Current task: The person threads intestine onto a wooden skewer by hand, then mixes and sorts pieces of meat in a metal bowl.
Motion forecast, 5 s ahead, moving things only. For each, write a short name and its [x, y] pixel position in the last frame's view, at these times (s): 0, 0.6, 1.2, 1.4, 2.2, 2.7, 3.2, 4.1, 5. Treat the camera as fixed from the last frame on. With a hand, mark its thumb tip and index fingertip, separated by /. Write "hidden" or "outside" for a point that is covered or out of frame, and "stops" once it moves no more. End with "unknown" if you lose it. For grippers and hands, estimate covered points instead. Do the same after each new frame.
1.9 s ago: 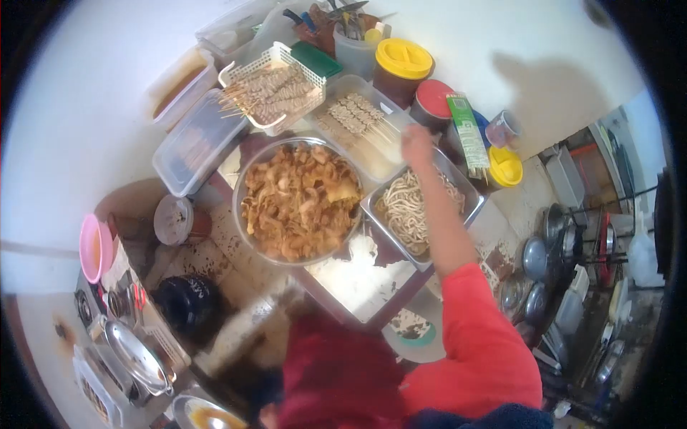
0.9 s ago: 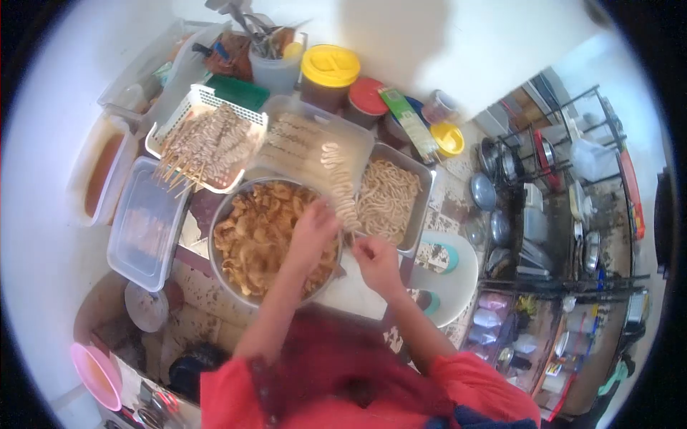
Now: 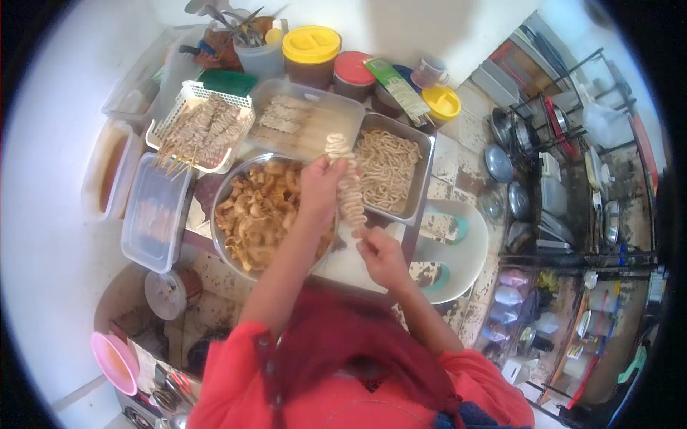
wooden skewer threaded with pale intestine: [347, 184] [381, 186] [390, 177] [393, 176] [390, 177] [387, 182] [403, 181] [398, 184] [402, 177]
left hand: [344, 161]/[349, 155] [369, 154]/[374, 153] [392, 200]/[392, 195] [391, 190]/[392, 184] [384, 158]/[387, 155] [375, 125]/[372, 121] [404, 148]/[408, 152] [397, 141]/[398, 139] [397, 160]/[400, 162]
right hand: [360, 245]/[358, 234] [378, 249]/[376, 241] [381, 239]/[380, 230] [384, 240]/[383, 231] [390, 238]/[387, 230] [395, 241]/[392, 234] [402, 232]/[401, 226] [400, 239]/[397, 230] [397, 234]/[395, 225]

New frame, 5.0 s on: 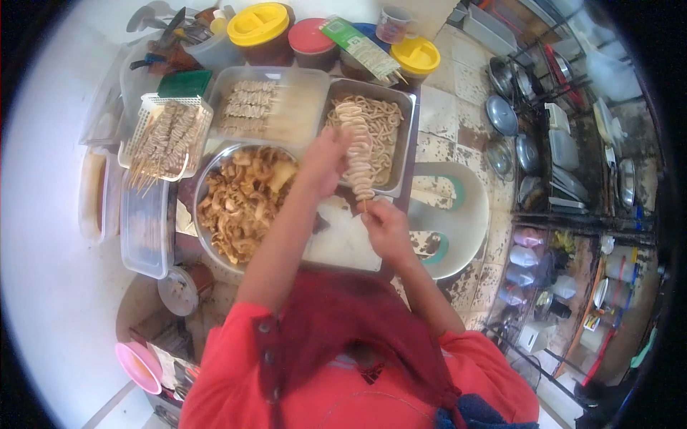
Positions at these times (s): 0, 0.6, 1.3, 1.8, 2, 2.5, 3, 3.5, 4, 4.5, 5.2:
wooden skewer threaded with pale intestine: [357, 152] [358, 151] [343, 136] [327, 132] [319, 132] [287, 103] [243, 131] [238, 129] stops
left hand: [350, 133]/[356, 134] [360, 152]/[366, 152] [357, 169]/[365, 169] [333, 153]/[341, 152] [330, 150]/[336, 148] [256, 193]/[253, 182] [241, 212]/[236, 205] [237, 197]/[235, 189] [238, 201]/[236, 193] [244, 193]/[242, 186] [243, 195]/[241, 188]
right hand: [364, 217]/[361, 207] [364, 216]/[361, 206] [353, 203]/[353, 196] [343, 195]/[340, 187] [337, 196]/[334, 187] [321, 138]/[320, 135] [275, 135]/[273, 136] [271, 116]/[272, 115] [276, 116]/[275, 115] [281, 111]/[278, 110] [282, 101]/[278, 99]

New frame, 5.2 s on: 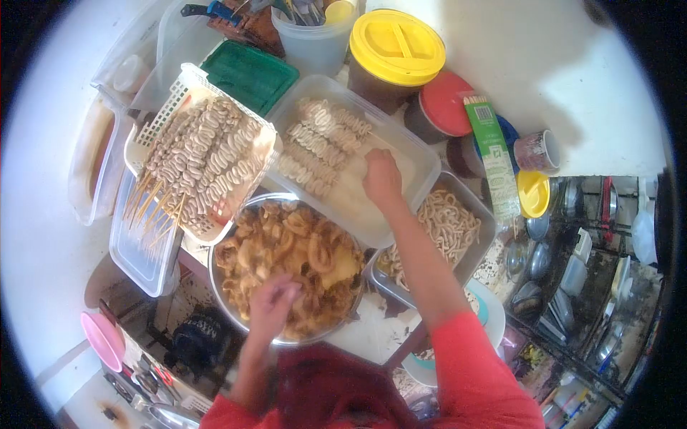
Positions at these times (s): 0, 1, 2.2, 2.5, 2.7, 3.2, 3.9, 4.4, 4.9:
wooden skewer threaded with pale intestine: [339, 129] [344, 153] [341, 123] [353, 152] [344, 183] [323, 244] [338, 147] [316, 150] [322, 146]
left hand: [293, 292]/[290, 276] [317, 259]/[308, 234] [320, 285]/[320, 269] [328, 228]/[325, 209] [340, 193]/[342, 181] [313, 215]/[318, 209] [307, 288]/[297, 257] [315, 289]/[314, 267] [332, 157]/[294, 137]
right hand: [376, 167]/[370, 161] [380, 227]/[377, 216] [383, 160]/[381, 159] [378, 216]/[377, 211] [370, 258]/[369, 253] [355, 297]/[353, 290] [376, 195]/[374, 190] [358, 183]/[359, 185] [366, 175]/[364, 172]

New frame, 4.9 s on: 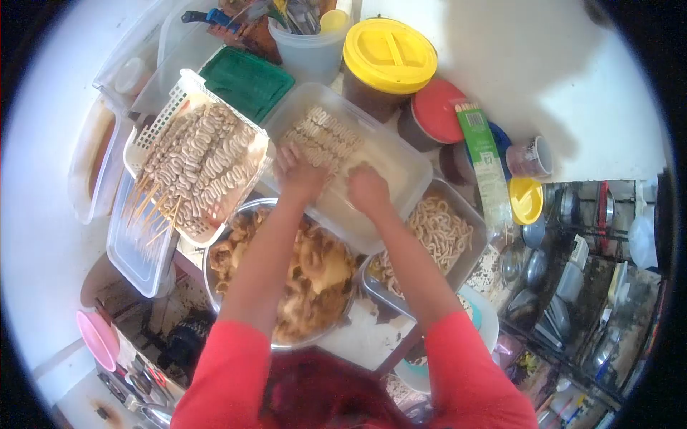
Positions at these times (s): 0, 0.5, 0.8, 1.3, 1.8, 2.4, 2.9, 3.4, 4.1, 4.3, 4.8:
wooden skewer threaded with pale intestine: [334, 125] [334, 125] [334, 125] [331, 126] [328, 126] [400, 255] [411, 259] stops
left hand: [325, 164]/[289, 144] [329, 160]/[293, 141] [331, 155]/[299, 130] [374, 155]/[365, 156] [377, 154]/[374, 157] [403, 333]/[397, 333] [307, 396]/[304, 389] [244, 411]/[236, 404] [193, 422]/[185, 413] outside/[177, 426] outside
right hand: [358, 182]/[357, 178] [373, 162]/[373, 154] [370, 175]/[372, 164] [384, 320]/[384, 316] [405, 358]/[406, 351] [397, 386]/[397, 378] [379, 395]/[381, 391] [300, 398]/[304, 392] [206, 394]/[205, 388] [185, 382]/[185, 375] [156, 396]/[156, 391]

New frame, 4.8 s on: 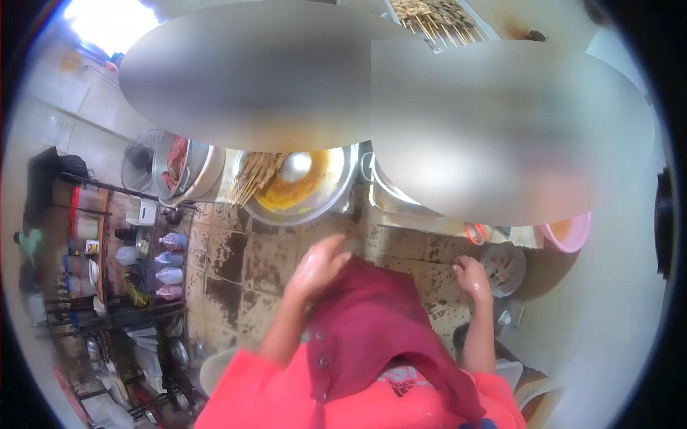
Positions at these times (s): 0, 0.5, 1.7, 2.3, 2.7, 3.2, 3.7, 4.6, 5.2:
round steel bowl with yellow sauce and skewers: [297, 168] [297, 168] [297, 168] [281, 166] [269, 237] [264, 318] [264, 336] [269, 333] [262, 342]
left hand: [348, 255]/[341, 235] [309, 198]/[316, 188] [266, 193]/[273, 196] [256, 196]/[263, 194] [229, 236]/[236, 234] [238, 277]/[246, 275] [230, 309]/[236, 307] [298, 331]/[302, 329] [345, 370]/[351, 371]
right hand: [455, 267]/[458, 263] [383, 245]/[383, 247] [278, 347]/[276, 348] [236, 319]/[238, 320] [235, 343]/[237, 344] [239, 349]/[246, 349] [240, 355]/[240, 354] [239, 362]/[235, 360] [300, 374]/[299, 374]

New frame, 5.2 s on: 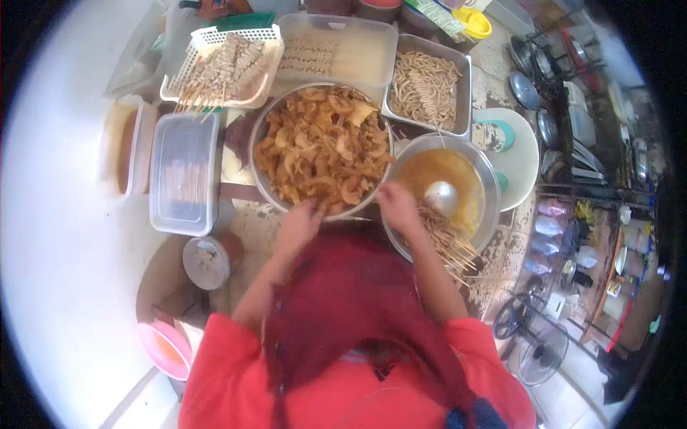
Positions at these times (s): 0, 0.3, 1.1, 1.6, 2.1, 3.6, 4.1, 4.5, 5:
small brown strip of cooked meat: hidden [324, 180] [394, 169] [450, 174] stops
left hand: [318, 211]/[311, 206] [293, 186]/[290, 178] [306, 151]/[314, 138] [294, 150]/[296, 150] [346, 169]/[351, 170] [274, 181]/[273, 171] [278, 186]/[279, 174] [283, 184]/[283, 173] [272, 179]/[265, 177]
right hand: [381, 194]/[384, 186] [327, 191]/[324, 182] [390, 168]/[396, 159] [365, 150]/[370, 144] [354, 197]/[363, 186] [324, 157]/[325, 149] [362, 184]/[373, 173] [300, 173]/[298, 164] [295, 176]/[297, 169]

